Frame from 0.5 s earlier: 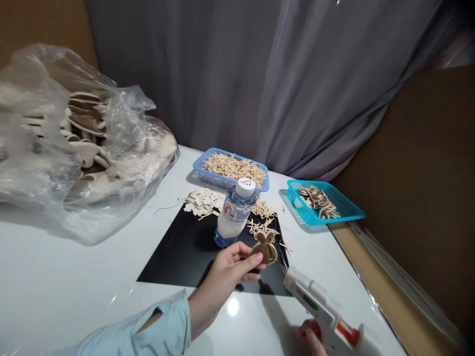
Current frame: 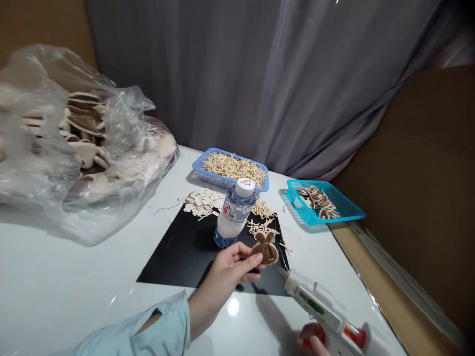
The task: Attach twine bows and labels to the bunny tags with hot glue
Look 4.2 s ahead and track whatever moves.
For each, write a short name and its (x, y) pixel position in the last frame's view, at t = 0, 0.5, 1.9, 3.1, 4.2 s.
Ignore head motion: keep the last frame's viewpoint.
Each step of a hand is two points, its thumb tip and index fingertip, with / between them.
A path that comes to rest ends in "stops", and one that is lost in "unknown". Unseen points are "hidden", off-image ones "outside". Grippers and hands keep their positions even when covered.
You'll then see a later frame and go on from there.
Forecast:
brown felt bunny tag: (265, 250) (263, 250) (280, 307) hidden (254, 251)
left hand: (265, 255)/(255, 261) (264, 252)/(256, 259) (274, 303)/(267, 295) (269, 338)/(272, 331) (255, 254)/(246, 262)

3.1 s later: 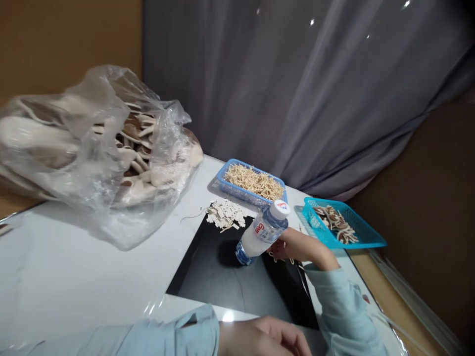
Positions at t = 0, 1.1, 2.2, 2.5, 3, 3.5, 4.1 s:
brown felt bunny tag: hidden (283, 273) (284, 275) (284, 275) (288, 278) (291, 281) (293, 282)
left hand: outside (287, 278)/(272, 284) (287, 279)/(272, 285) (288, 280)/(272, 285) (292, 287)/(280, 276) (294, 294)/(284, 280) (297, 294)/(285, 279)
right hand: (279, 255)/(269, 255) (287, 268)/(290, 268) (288, 264)/(281, 260) (285, 270)/(280, 267) (288, 271)/(287, 272) (293, 274)/(292, 279) (296, 273)/(293, 279)

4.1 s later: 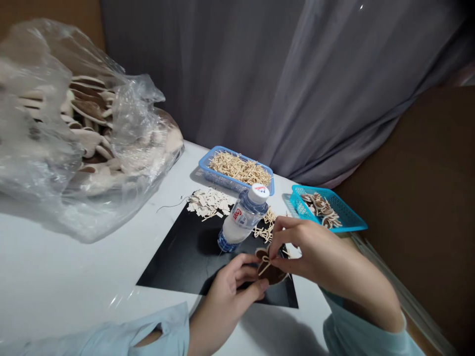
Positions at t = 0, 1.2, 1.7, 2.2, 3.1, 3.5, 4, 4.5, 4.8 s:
brown felt bunny tag: (272, 267) hidden hidden hidden (300, 320) (298, 321) (299, 317) (293, 308) (276, 274)
twine bow: (266, 260) hidden hidden hidden (308, 328) (306, 325) (306, 323) (300, 311) (279, 270)
left hand: (274, 279)/(265, 264) outside/(303, 335) unknown
right hand: (275, 259)/(271, 264) (253, 201)/(253, 203) (215, 200)/(216, 198) (216, 204)/(219, 200) (229, 205)/(230, 205) (221, 203)/(224, 210) (221, 205)/(226, 206) unknown

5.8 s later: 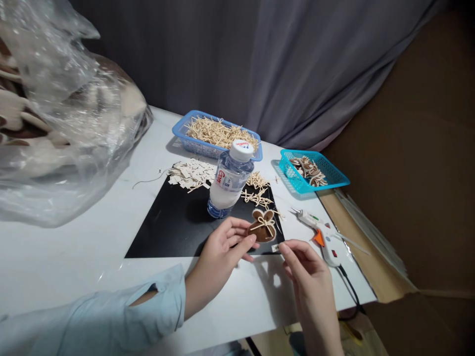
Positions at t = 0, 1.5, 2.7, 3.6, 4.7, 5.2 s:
brown felt bunny tag: (263, 227) (263, 227) (265, 230) (264, 230) (265, 229) (258, 236)
twine bow: (265, 223) (264, 223) (266, 226) (265, 226) (266, 225) (259, 234)
small white label: (276, 247) (266, 237) (267, 240) (268, 240) (267, 240) (265, 248)
left hand: (260, 235)/(250, 230) (259, 235)/(249, 232) (259, 238)/(249, 234) (259, 238)/(248, 234) (260, 238)/(248, 236) (266, 243)/(249, 230)
right hand: (281, 248)/(281, 247) (274, 237)/(272, 240) (269, 240)/(275, 232) (277, 238)/(282, 227) (274, 238)/(280, 232) (270, 244)/(273, 237)

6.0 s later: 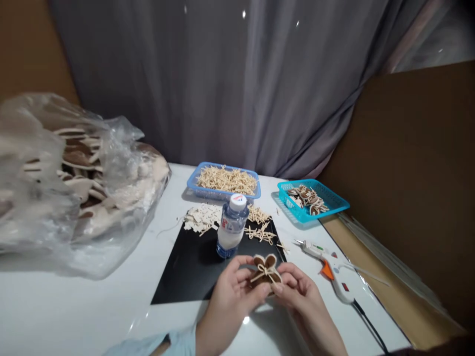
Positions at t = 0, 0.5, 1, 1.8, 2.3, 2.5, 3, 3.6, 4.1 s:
brown felt bunny tag: (266, 275) (282, 153) (272, 156) (282, 187) (274, 176) (269, 178) (269, 183) (265, 173) (269, 175)
twine bow: (266, 272) (287, 142) (277, 147) (285, 177) (276, 172) (271, 175) (270, 181) (267, 168) (272, 169)
small white label: (278, 234) (290, 168) (277, 168) (287, 202) (277, 190) (273, 193) (273, 196) (273, 192) (273, 189)
left hand: (272, 283)/(258, 265) (225, 116)/(244, 138) (243, 139)/(244, 154) (282, 171)/(281, 180) (267, 174)/(264, 176) (267, 180)/(263, 176) (267, 179)/(265, 181) (264, 173)/(262, 173) (268, 176)/(270, 169)
right hand: (276, 285)/(277, 273) (307, 159)/(311, 164) (291, 163)/(287, 163) (293, 181)/(284, 184) (284, 175)/(279, 178) (280, 176)/(272, 178) (279, 181)/(276, 185) (282, 177)/(281, 164) (288, 173)/(283, 170)

